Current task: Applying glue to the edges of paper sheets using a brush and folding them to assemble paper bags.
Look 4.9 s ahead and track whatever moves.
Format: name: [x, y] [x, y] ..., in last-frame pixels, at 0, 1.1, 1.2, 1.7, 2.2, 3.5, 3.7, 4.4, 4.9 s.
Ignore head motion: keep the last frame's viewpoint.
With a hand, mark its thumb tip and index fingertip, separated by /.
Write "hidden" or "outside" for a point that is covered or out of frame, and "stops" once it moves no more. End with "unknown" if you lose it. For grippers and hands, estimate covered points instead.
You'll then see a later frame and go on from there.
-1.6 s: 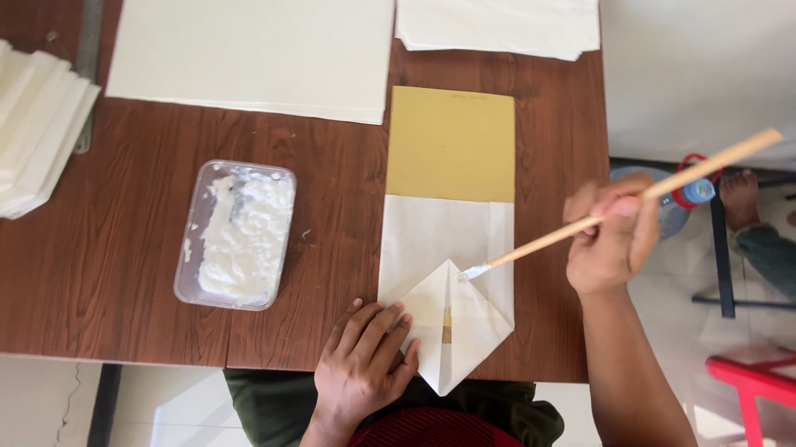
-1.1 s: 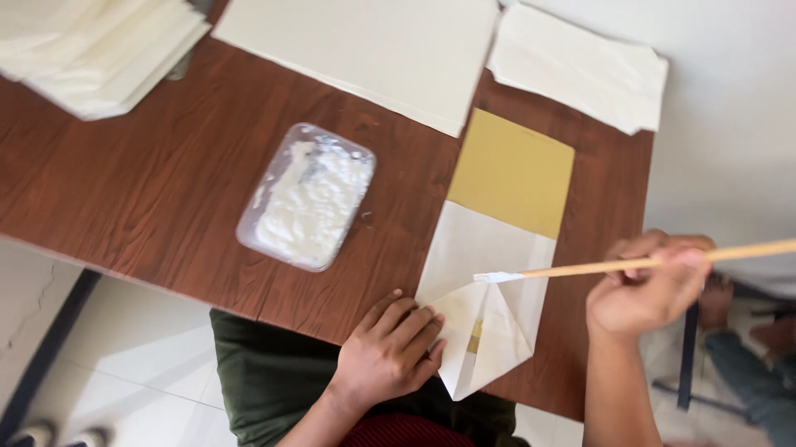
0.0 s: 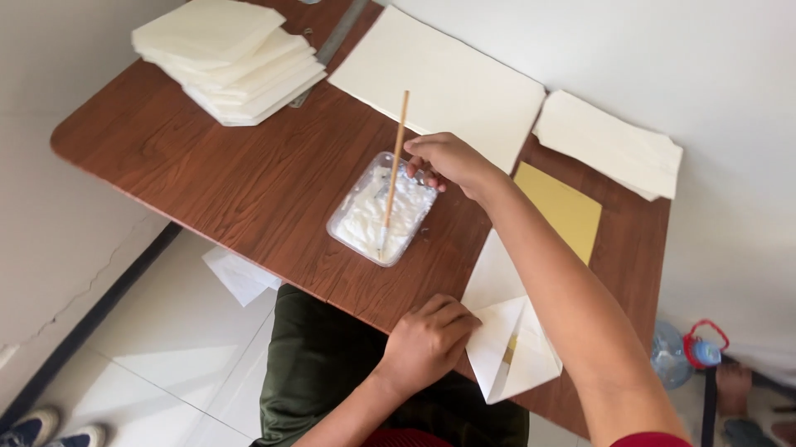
white paper bag: [505, 317] [527, 313] stops
left hand: [469, 326]/[473, 327] [498, 310]/[504, 306] [498, 308]/[503, 307] [500, 305]/[501, 304] [497, 308]/[501, 310] [484, 326]/[510, 324] [478, 324]/[509, 316] [477, 326]/[514, 315] [479, 321]/[508, 309]
right hand: [409, 148]/[399, 160] [542, 342]/[544, 334] [548, 343]/[542, 336] [539, 338]/[543, 335] [547, 348]/[544, 344] [536, 370]/[542, 341] [543, 368]/[550, 344] [529, 426]/[505, 364] [547, 392]/[539, 351]

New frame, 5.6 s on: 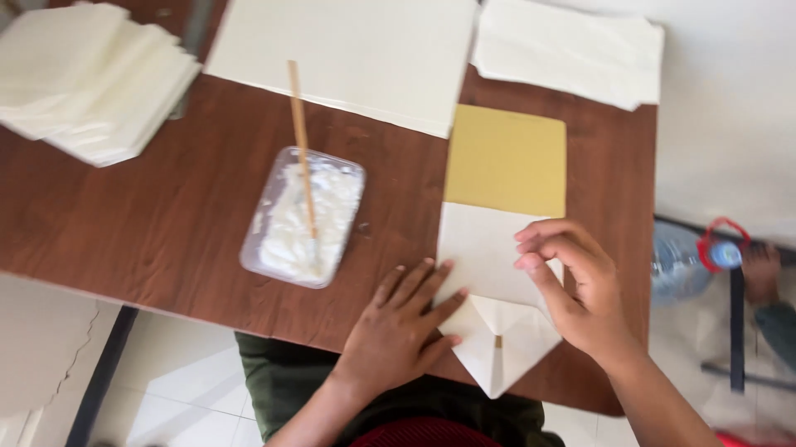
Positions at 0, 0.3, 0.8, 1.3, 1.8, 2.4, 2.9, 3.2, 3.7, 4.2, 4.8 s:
wooden glue brush: [305, 168] [305, 168] [299, 164] [266, 151] [292, 147] [656, 287] outside outside outside outside outside
white paper bag: [498, 288] [483, 304] [461, 306] [469, 301] [467, 303] [504, 281] [511, 273] stops
left hand: [460, 337]/[465, 293] [455, 343]/[458, 295] [449, 357]/[453, 298] [453, 359]/[462, 310] [455, 360]/[462, 307] [461, 322]/[471, 293] [467, 313]/[477, 289] stops
right hand: [530, 257]/[520, 269] [355, 143]/[357, 161] [276, 106]/[280, 122] [245, 126]/[273, 131] [272, 156]/[289, 167] [760, 301]/[732, 294] outside outside outside outside outside

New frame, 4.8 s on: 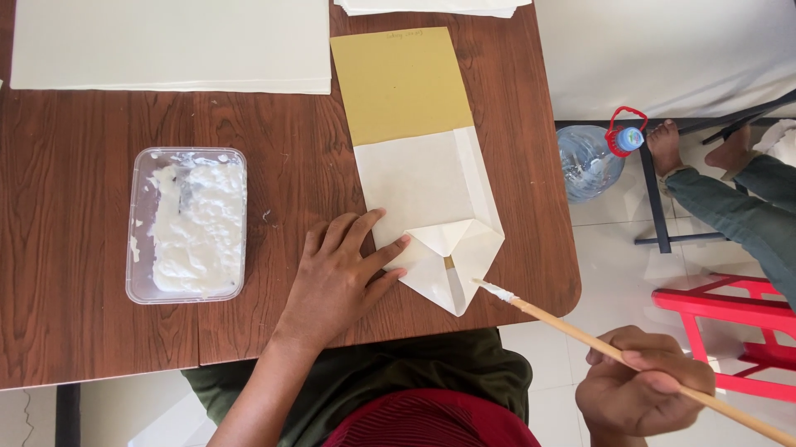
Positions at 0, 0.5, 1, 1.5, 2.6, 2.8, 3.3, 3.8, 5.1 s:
wooden glue brush: [634, 364] [632, 361] [632, 361] [616, 356] [608, 372] [625, 383] [398, 84] [178, 166] [173, 166]
white paper bag: [430, 214] [431, 214] [431, 213] [431, 213] [431, 213] [431, 213] [436, 232] [421, 254] [430, 244]
left hand: [403, 268]/[405, 240] [403, 270]/[404, 241] [402, 269]/[404, 240] [402, 268]/[404, 241] [403, 268]/[405, 241] [402, 267]/[406, 239] [417, 333]/[398, 253] [408, 342]/[389, 264] [421, 329]/[421, 274]
right hand: [666, 374]/[643, 358] [651, 364]/[626, 355] [647, 358]/[626, 345] [613, 352]/[588, 338] [599, 370]/[581, 349] [627, 384]/[598, 364] [364, 109]/[369, 117] [145, 162]/[175, 166] [466, 323]/[472, 296]

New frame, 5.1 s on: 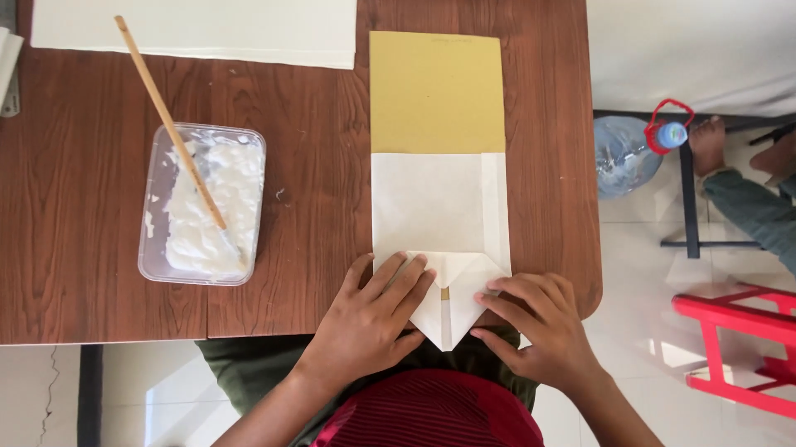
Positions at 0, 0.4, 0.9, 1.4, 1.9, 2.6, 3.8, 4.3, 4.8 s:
left hand: [425, 328]/[430, 273] [428, 325]/[430, 283] [421, 325]/[423, 321] [417, 320]/[415, 316] [422, 323]/[416, 322] [431, 316]/[418, 316] [452, 298]/[425, 289] [443, 282]/[432, 288] [447, 274]/[430, 283]
right hand: [472, 327]/[480, 300] [482, 315]/[479, 309] [481, 319]/[485, 317] [484, 307]/[486, 310] [481, 314]/[482, 320] [481, 311]/[483, 315] [475, 290]/[482, 296] [473, 283]/[479, 287] [474, 279]/[483, 285]

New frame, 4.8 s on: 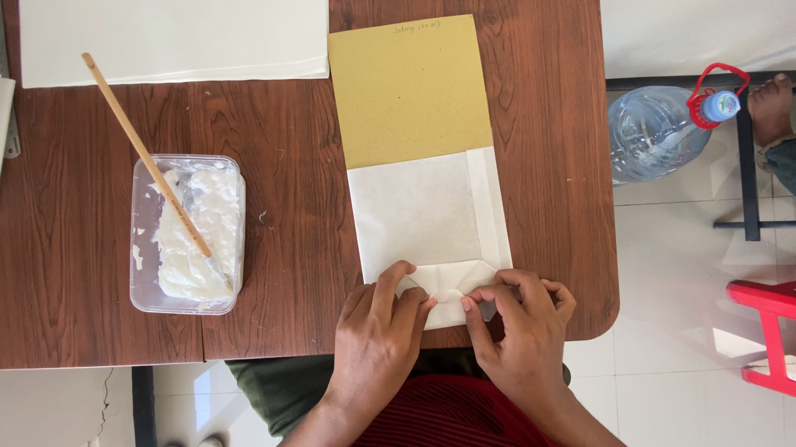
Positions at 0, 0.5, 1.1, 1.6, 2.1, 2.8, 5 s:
white paper bag: [429, 241] [424, 240] [427, 241] [428, 245] [435, 251] [451, 332] [515, 246]
yellow cardboard template: [410, 97] [410, 97] [410, 97] [410, 97] [422, 108] [423, 192] [394, 114]
left hand: [432, 296]/[416, 304] [403, 290]/[432, 295] [405, 326]/[433, 299] [422, 319]/[424, 270] [420, 358]/[420, 326] outside/[422, 425] [459, 437]/[444, 392]
right hand: [467, 296]/[477, 302] [454, 294]/[497, 279] [472, 312]/[481, 261] [451, 308]/[459, 260] [461, 355]/[458, 331] [457, 383]/[459, 431] [468, 328]/[504, 265]

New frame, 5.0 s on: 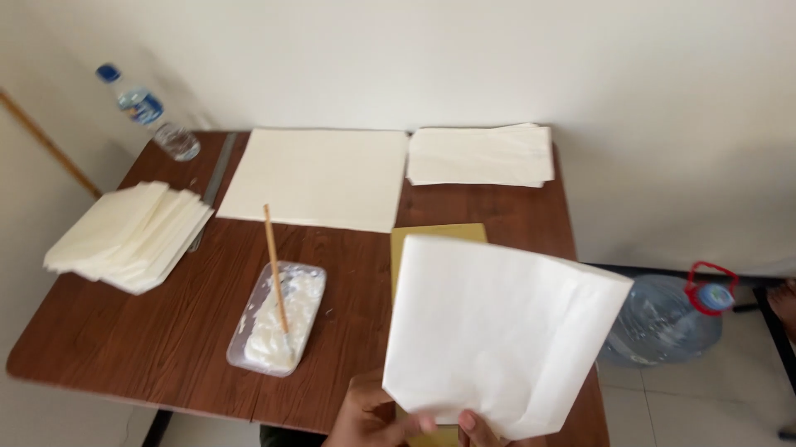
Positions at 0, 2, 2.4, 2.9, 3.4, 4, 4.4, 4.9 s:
white paper bag: [495, 335] [126, 219] stops
yellow cardboard template: [435, 233] [435, 233] [436, 273] [484, 292] stops
left hand: [436, 421]/[433, 408] [111, 207]/[100, 197] [305, 232]/[309, 202] [394, 227]/[393, 191] [391, 226]/[387, 201] [383, 204]/[379, 209] [378, 207]/[367, 206] [380, 197]/[373, 185]

